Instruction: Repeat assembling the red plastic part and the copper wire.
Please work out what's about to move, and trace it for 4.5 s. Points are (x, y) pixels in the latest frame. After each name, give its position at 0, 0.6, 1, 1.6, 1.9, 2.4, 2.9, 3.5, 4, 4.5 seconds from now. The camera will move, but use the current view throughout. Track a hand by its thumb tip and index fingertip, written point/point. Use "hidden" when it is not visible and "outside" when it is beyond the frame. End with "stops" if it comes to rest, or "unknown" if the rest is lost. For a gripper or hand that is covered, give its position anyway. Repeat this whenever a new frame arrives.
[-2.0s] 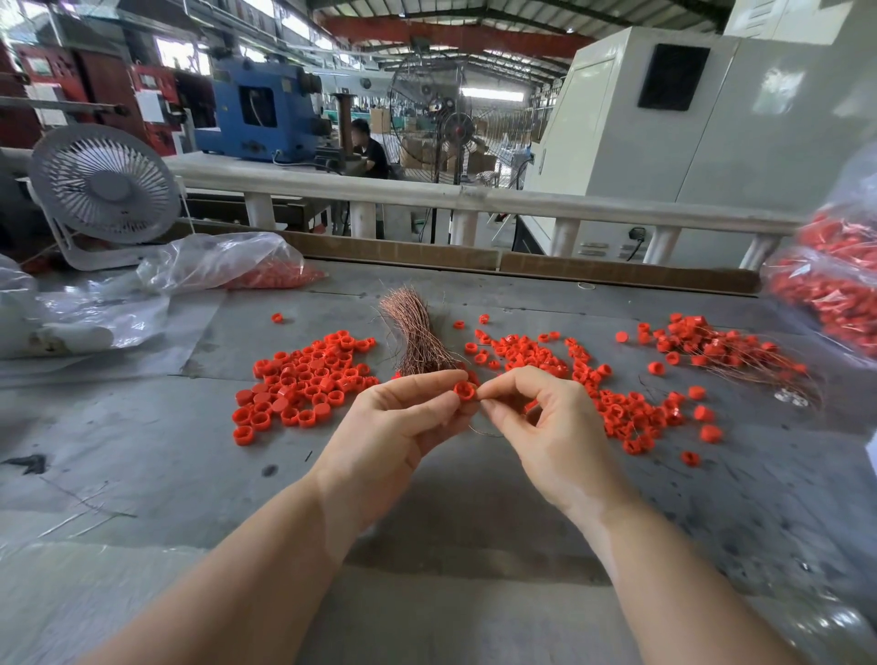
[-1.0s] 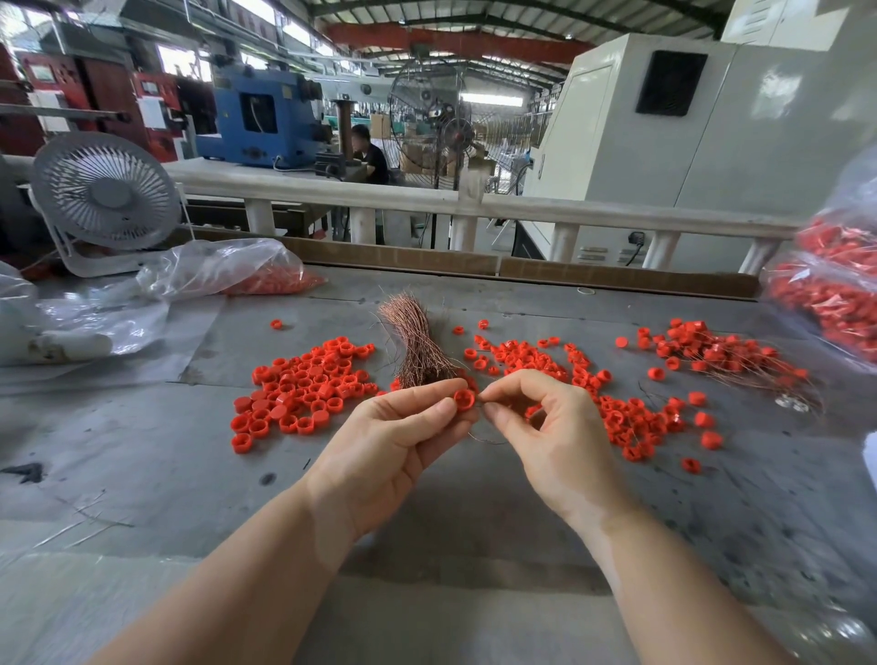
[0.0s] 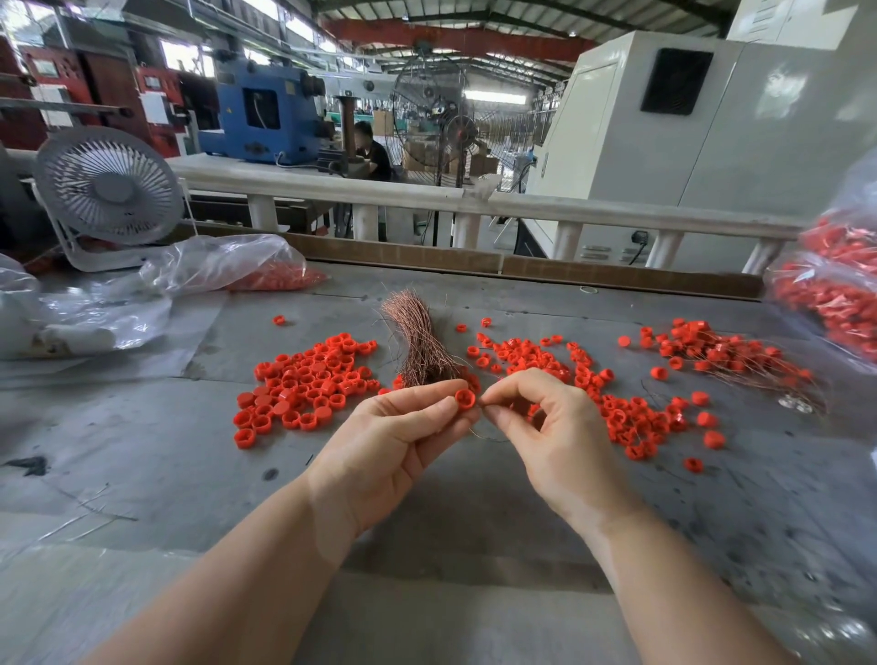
red plastic cap: (465, 399) (466, 398) (467, 400) (465, 395) (460, 393) (451, 385) (456, 390) (446, 394) (454, 397) (453, 395)
thin copper wire: (481, 402) (483, 403) (484, 400) (480, 397) (476, 397) (471, 395) (473, 417) (464, 443) stops
left hand: (456, 411)/(475, 390) (457, 411)/(475, 389) (460, 419)/(478, 390) (459, 412)/(479, 387) (456, 407)/(473, 386) (447, 400)/(464, 377) (450, 404)/(467, 383) (443, 407)/(450, 391) (448, 410)/(461, 392) (446, 409)/(462, 389)
right hand: (484, 407)/(476, 406) (482, 405)/(476, 405) (483, 402)/(476, 404) (477, 399)/(471, 400) (478, 400)/(472, 402) (476, 401)/(465, 396) (470, 416)/(463, 416) (565, 401)/(548, 394) (546, 421)/(540, 416) (562, 410)/(543, 400)

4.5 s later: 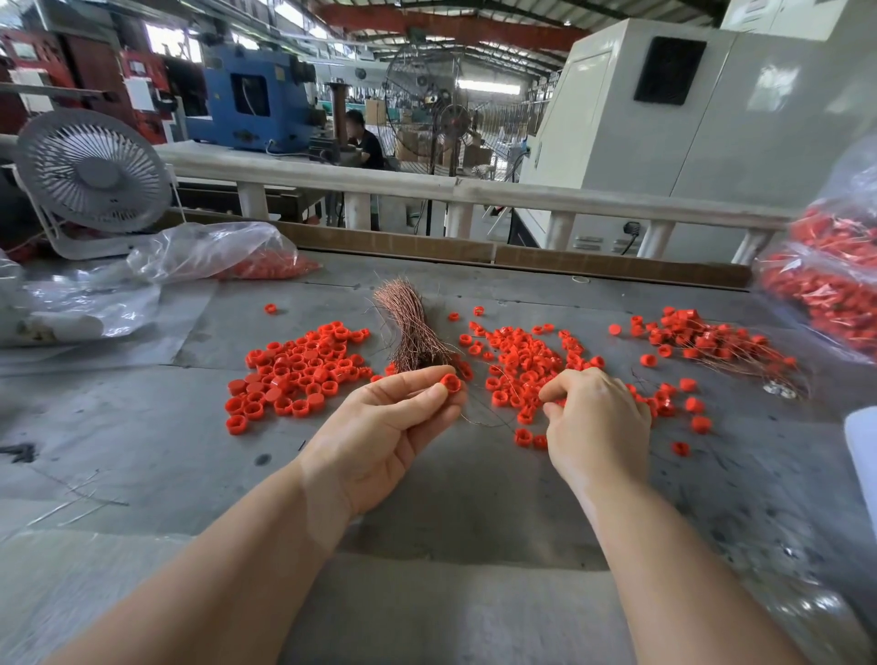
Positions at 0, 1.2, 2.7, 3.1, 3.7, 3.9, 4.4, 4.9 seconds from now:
thin copper wire: (467, 428) (475, 407) (471, 403) (473, 410) (472, 425) (475, 435) (478, 443) (479, 442)
left hand: (443, 397)/(459, 377) (452, 398)/(471, 381) (451, 395)/(470, 378) (452, 394)/(471, 381) (445, 392)/(461, 378) (446, 396)/(459, 381) (452, 402)/(468, 390) (454, 404)/(472, 390)
right hand: (558, 399)/(539, 388) (469, 407)/(466, 415) (459, 412)/(464, 423) (459, 414)/(466, 432) (477, 386)/(474, 389) (569, 368)/(555, 363) (569, 411)/(555, 404) (520, 393)/(513, 383)

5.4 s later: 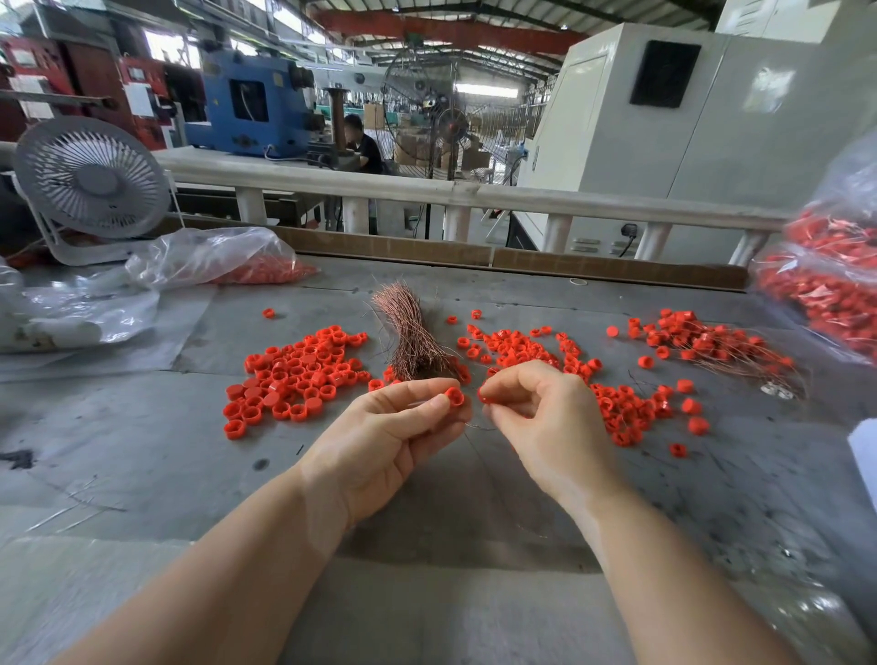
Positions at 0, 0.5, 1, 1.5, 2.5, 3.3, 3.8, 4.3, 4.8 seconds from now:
thin copper wire: (471, 441) (468, 441) (466, 438) (467, 439) (458, 446) (456, 452) stops
small red plastic insert: (484, 399) (473, 400) (472, 395) (473, 394) (463, 392) (460, 396) stops
left hand: (449, 405)/(467, 393) (449, 407)/(464, 395) (444, 401)/(454, 392) (447, 403)/(454, 396) (446, 400)/(449, 387) (453, 406)/(458, 389) stops
right hand: (490, 404)/(479, 397) (478, 403)/(467, 400) (476, 398)/(470, 400) (476, 397)/(469, 398) (464, 396)/(460, 394) (467, 402)/(467, 402) (461, 401)/(466, 402) stops

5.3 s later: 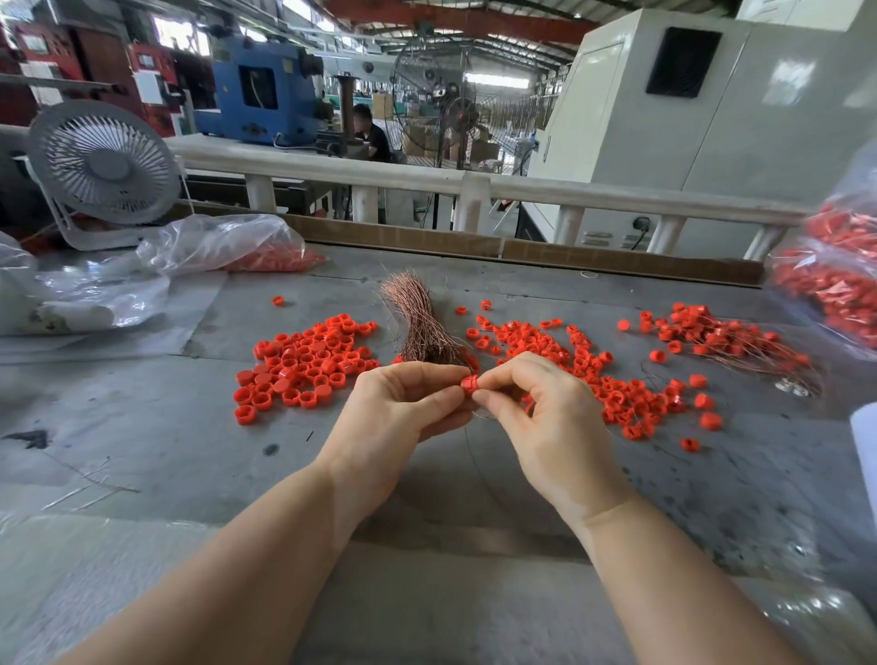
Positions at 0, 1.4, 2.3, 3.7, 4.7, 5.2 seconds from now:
red plastic cap: (469, 384) (471, 388) (482, 396) (468, 389) (466, 382) (467, 380)
thin copper wire: (469, 441) (467, 433) hidden (479, 412) stops
small red plastic insert: (473, 383) (473, 387) (485, 396) (470, 388) (469, 383) (470, 378)
left hand: (463, 392)/(474, 375) (466, 393)/(471, 385) (464, 386)/(485, 397) (469, 394)/(479, 387) (472, 395)/(480, 378) (470, 392)/(479, 369)
right hand: (475, 386)/(474, 388) (460, 407)/(467, 394) (471, 398)/(487, 404) (490, 386)/(467, 371) (473, 386)/(468, 385) (474, 382)/(469, 386)

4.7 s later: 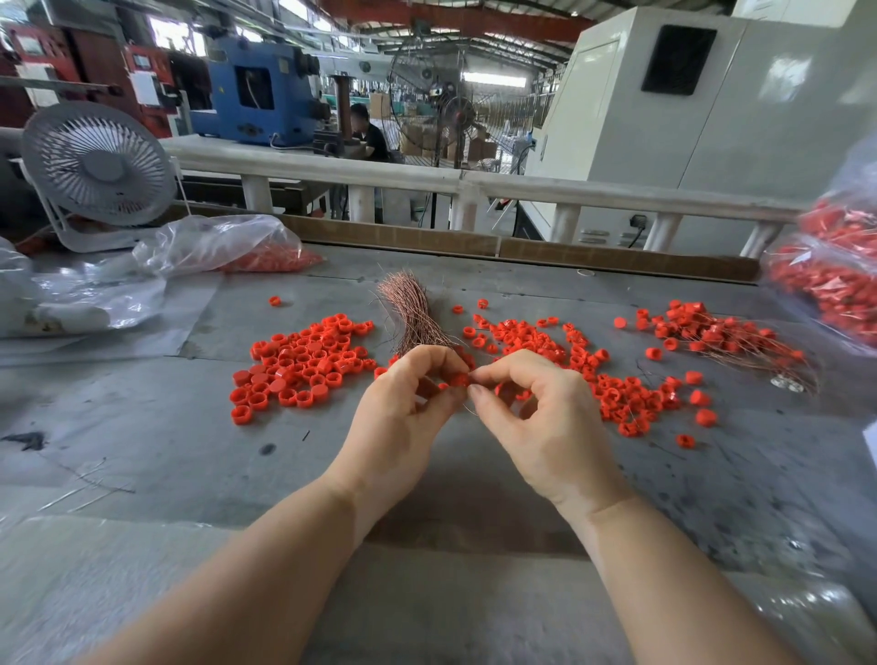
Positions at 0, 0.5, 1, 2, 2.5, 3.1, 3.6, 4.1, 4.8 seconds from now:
thin copper wire: (470, 409) (471, 409) (474, 381) (462, 397) (479, 395) (462, 415) (474, 407) (471, 404) (472, 399)
left hand: (466, 392)/(474, 376) (464, 389)/(473, 367) (461, 380)/(470, 370) (451, 396)/(467, 396) (460, 375)/(488, 379) (474, 381)/(472, 387) (479, 397)/(477, 377) (471, 387)/(481, 369) (468, 385)/(481, 367)

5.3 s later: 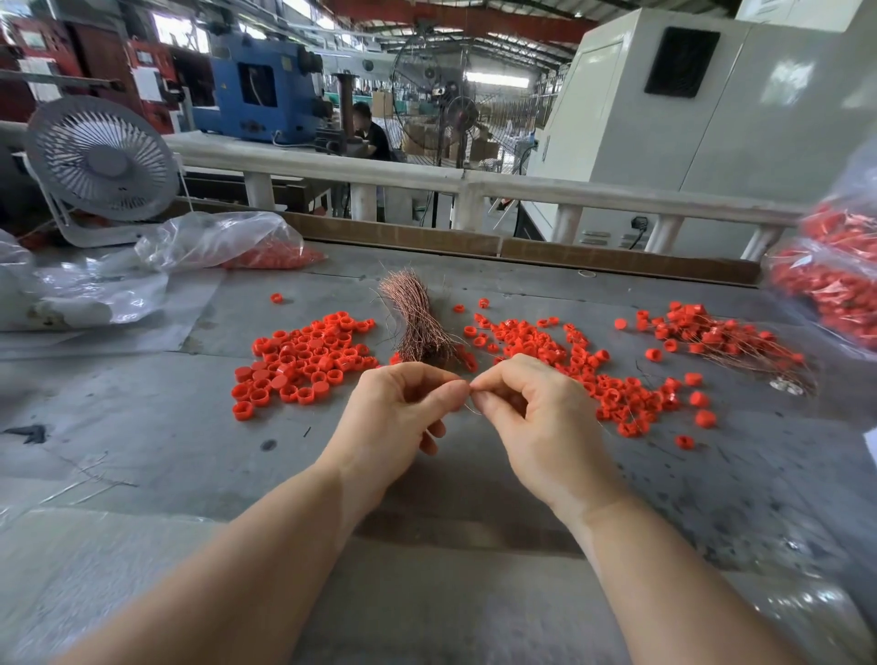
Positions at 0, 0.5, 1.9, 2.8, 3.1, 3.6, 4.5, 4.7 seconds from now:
red plastic cap: (461, 367) (460, 364) (709, 389) stops
thin copper wire: (470, 399) (494, 372) hidden hidden hidden hidden hidden hidden
small red plastic insert: (462, 367) (462, 364) (709, 389) stops
red plastic cap: hidden (432, 391) hidden (424, 407) (436, 405) (450, 410) stops
left hand: (463, 388)/(471, 392) (433, 361)/(446, 368) (444, 394)/(454, 387) (426, 399)/(434, 378) (443, 401)/(451, 388) (457, 411)/(460, 402) stops
right hand: (473, 390)/(466, 394) (516, 376)/(502, 377) (599, 350)/(632, 325) (517, 393)/(500, 390) (496, 407)/(491, 406) (515, 389)/(500, 378) (510, 406)/(500, 410) (515, 389)/(509, 395)

